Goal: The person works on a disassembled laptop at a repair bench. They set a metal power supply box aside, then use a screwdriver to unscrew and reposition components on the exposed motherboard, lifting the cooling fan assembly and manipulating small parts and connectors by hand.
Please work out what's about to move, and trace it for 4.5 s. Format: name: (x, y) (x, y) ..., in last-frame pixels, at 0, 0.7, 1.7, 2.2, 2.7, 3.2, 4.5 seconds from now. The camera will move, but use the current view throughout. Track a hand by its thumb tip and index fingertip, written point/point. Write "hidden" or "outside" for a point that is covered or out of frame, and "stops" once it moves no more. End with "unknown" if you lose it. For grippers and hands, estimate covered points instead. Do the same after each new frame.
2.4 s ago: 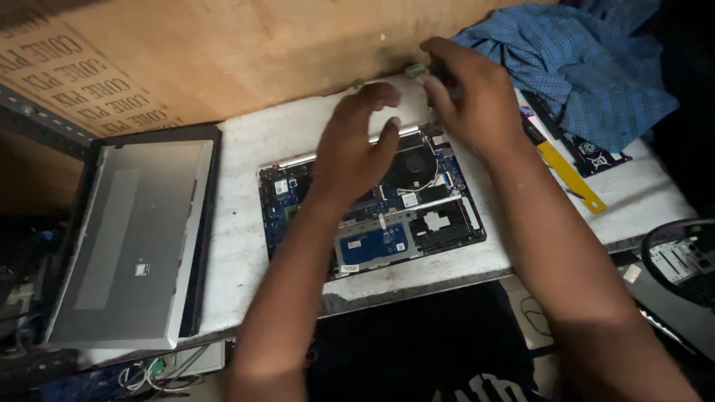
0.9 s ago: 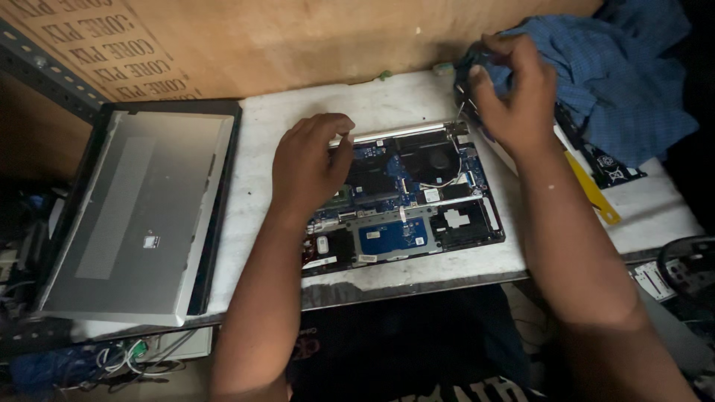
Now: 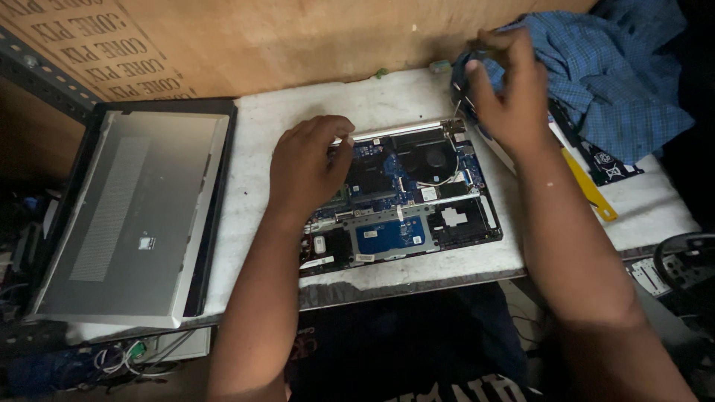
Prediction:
dark-handled precision screwdriver: (466, 85) (489, 71) (472, 65) (484, 70) (461, 85) (481, 66) (461, 90)
thin black tweezers: (333, 148) (334, 157) (319, 157) (320, 159) (256, 150) hidden (327, 167)
left hand: (347, 141)/(348, 129) (351, 151)/(351, 137) (342, 154)/(336, 144) (336, 146)/(334, 136) (256, 133)/(263, 120) (253, 182)/(252, 177) (343, 162)/(342, 153)
right hand: (467, 59)/(482, 34) (456, 65)/(487, 35) (460, 72)/(469, 46) (463, 65)/(472, 36) (468, 68)/(482, 48) (467, 56)/(480, 24) (463, 73)/(485, 47)

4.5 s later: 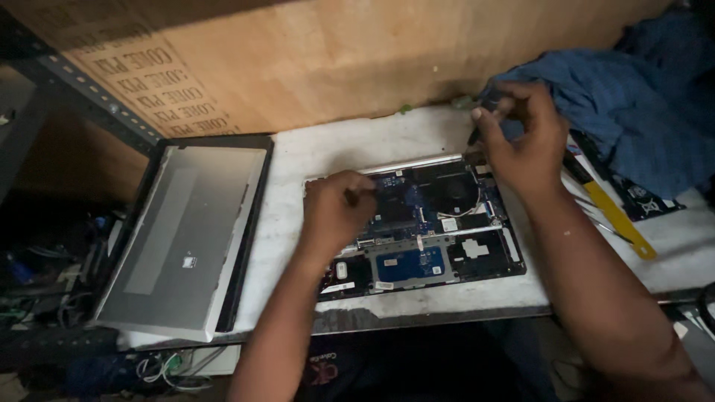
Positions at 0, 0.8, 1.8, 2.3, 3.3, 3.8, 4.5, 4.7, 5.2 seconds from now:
dark-handled precision screwdriver: (479, 127) (455, 149) (460, 143) (457, 145) (458, 143) (457, 142) (450, 147) (451, 148) (457, 152)
left hand: (366, 193)/(366, 185) (397, 185)/(398, 176) (398, 188)/(396, 178) (396, 190)/(395, 179) (390, 181)/(385, 176) (388, 181)/(382, 176) (387, 170)/(392, 163) (394, 175)/(400, 172) (406, 196)/(405, 190)
right hand: (481, 111)/(501, 88) (480, 125)/(509, 106) (490, 120)/(521, 102) (488, 121)/(520, 97) (484, 122)/(522, 114) (486, 117)/(520, 113) (476, 131)/(518, 125) (475, 130)/(517, 124) (479, 126)/(520, 113)

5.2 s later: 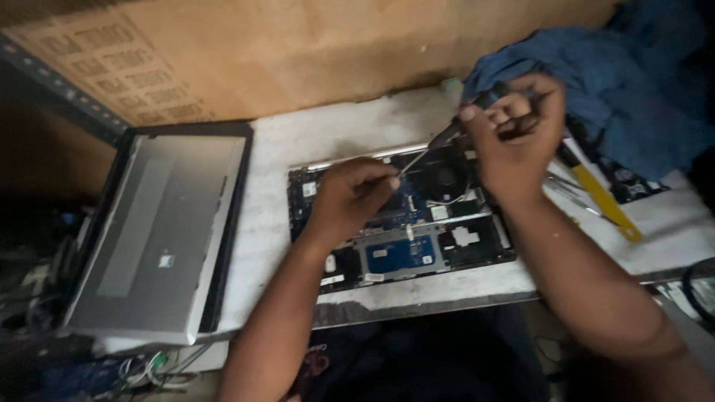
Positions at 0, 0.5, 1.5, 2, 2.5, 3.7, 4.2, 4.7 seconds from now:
dark-handled precision screwdriver: (445, 136) (444, 132) (477, 107) stops
thin black tweezers: hidden (364, 189) (221, 191) (221, 191) (327, 179) (318, 178) stops
left hand: (393, 184)/(393, 177) (393, 181)/(392, 172) (244, 219)/(244, 222) (246, 218)/(246, 220) (338, 165)/(338, 166) stops
right hand: (468, 109)/(509, 95) (467, 111)/(503, 88) (506, 88)/(503, 92) (504, 101)/(529, 73) (491, 88)/(517, 70) (477, 88)/(501, 75) (481, 87)/(508, 71) (477, 85)/(505, 68)

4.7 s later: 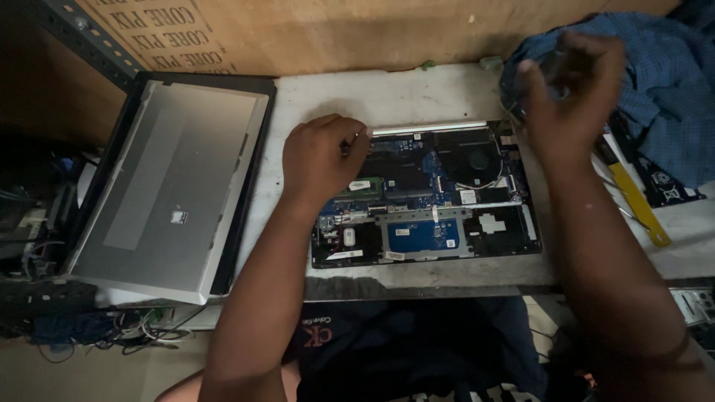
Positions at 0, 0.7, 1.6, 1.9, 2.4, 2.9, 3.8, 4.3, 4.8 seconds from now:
thin black tweezers: (347, 145) (348, 147) (349, 150) (349, 151) (350, 150) (350, 150) (352, 151) (353, 152) (363, 155)
left hand: (367, 134)/(362, 136) (368, 135)/(364, 137) (371, 136)/(366, 142) (371, 137)/(367, 143) (372, 139)/(368, 142) (371, 140)/(369, 143) (373, 141)/(368, 146) (375, 141)/(369, 146) (389, 147)/(386, 142)
right hand: (528, 64)/(565, 48) (537, 74)/(559, 50) (530, 68)/(561, 44) (529, 68)/(558, 36) (548, 61)/(573, 28) (546, 64)/(569, 30) (525, 70)/(553, 38) (535, 65)/(563, 33) (532, 72)/(580, 36)

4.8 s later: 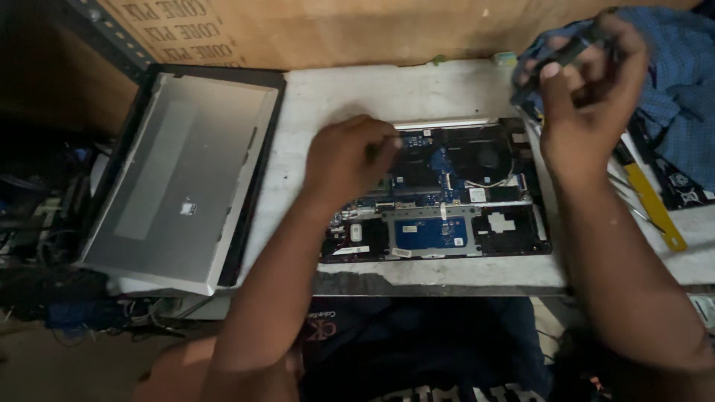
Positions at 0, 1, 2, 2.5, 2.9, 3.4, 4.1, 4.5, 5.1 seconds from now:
dark-handled precision screwdriver: (536, 80) (516, 99) (525, 103) (496, 132) (404, 161) (623, 158) (599, 166) (609, 169) (606, 171)
thin black tweezers: (372, 151) (268, 138) (330, 162) (333, 144) (351, 153) (371, 165) (362, 163) stops
left hand: (398, 144)/(395, 138) (311, 166)/(302, 168) (350, 150)/(346, 149) (346, 127)/(347, 124) (343, 119)/(342, 114) (390, 155)/(384, 155) stops
right hand: (547, 68)/(600, 31) (541, 101)/(555, 80) (565, 91)/(543, 94) (511, 120)/(508, 116) (413, 166)/(427, 131) (651, 154)/(696, 142) (618, 172)/(675, 149) (635, 170)/(695, 150) (635, 173)/(692, 154)

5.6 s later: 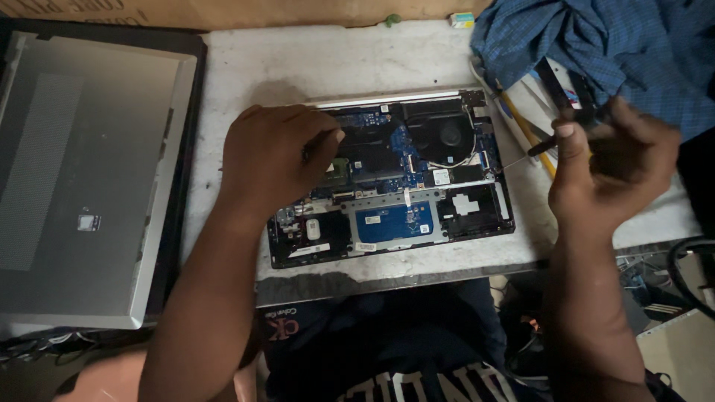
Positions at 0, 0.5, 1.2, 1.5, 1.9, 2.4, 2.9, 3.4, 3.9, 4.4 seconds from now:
dark-handled precision screwdriver: (552, 142) (559, 135) (559, 138) (556, 137) (553, 135) (553, 136) (434, 149) (432, 154) (558, 141) (555, 140)
right hand: (570, 128)/(613, 120) (561, 129)/(616, 113) (594, 126)/(625, 104) (584, 124)/(620, 101) (580, 124)/(620, 95) (570, 129)/(598, 99) (502, 134)/(513, 120) (432, 166)/(430, 143) (587, 139)/(618, 124) (579, 130)/(600, 122)

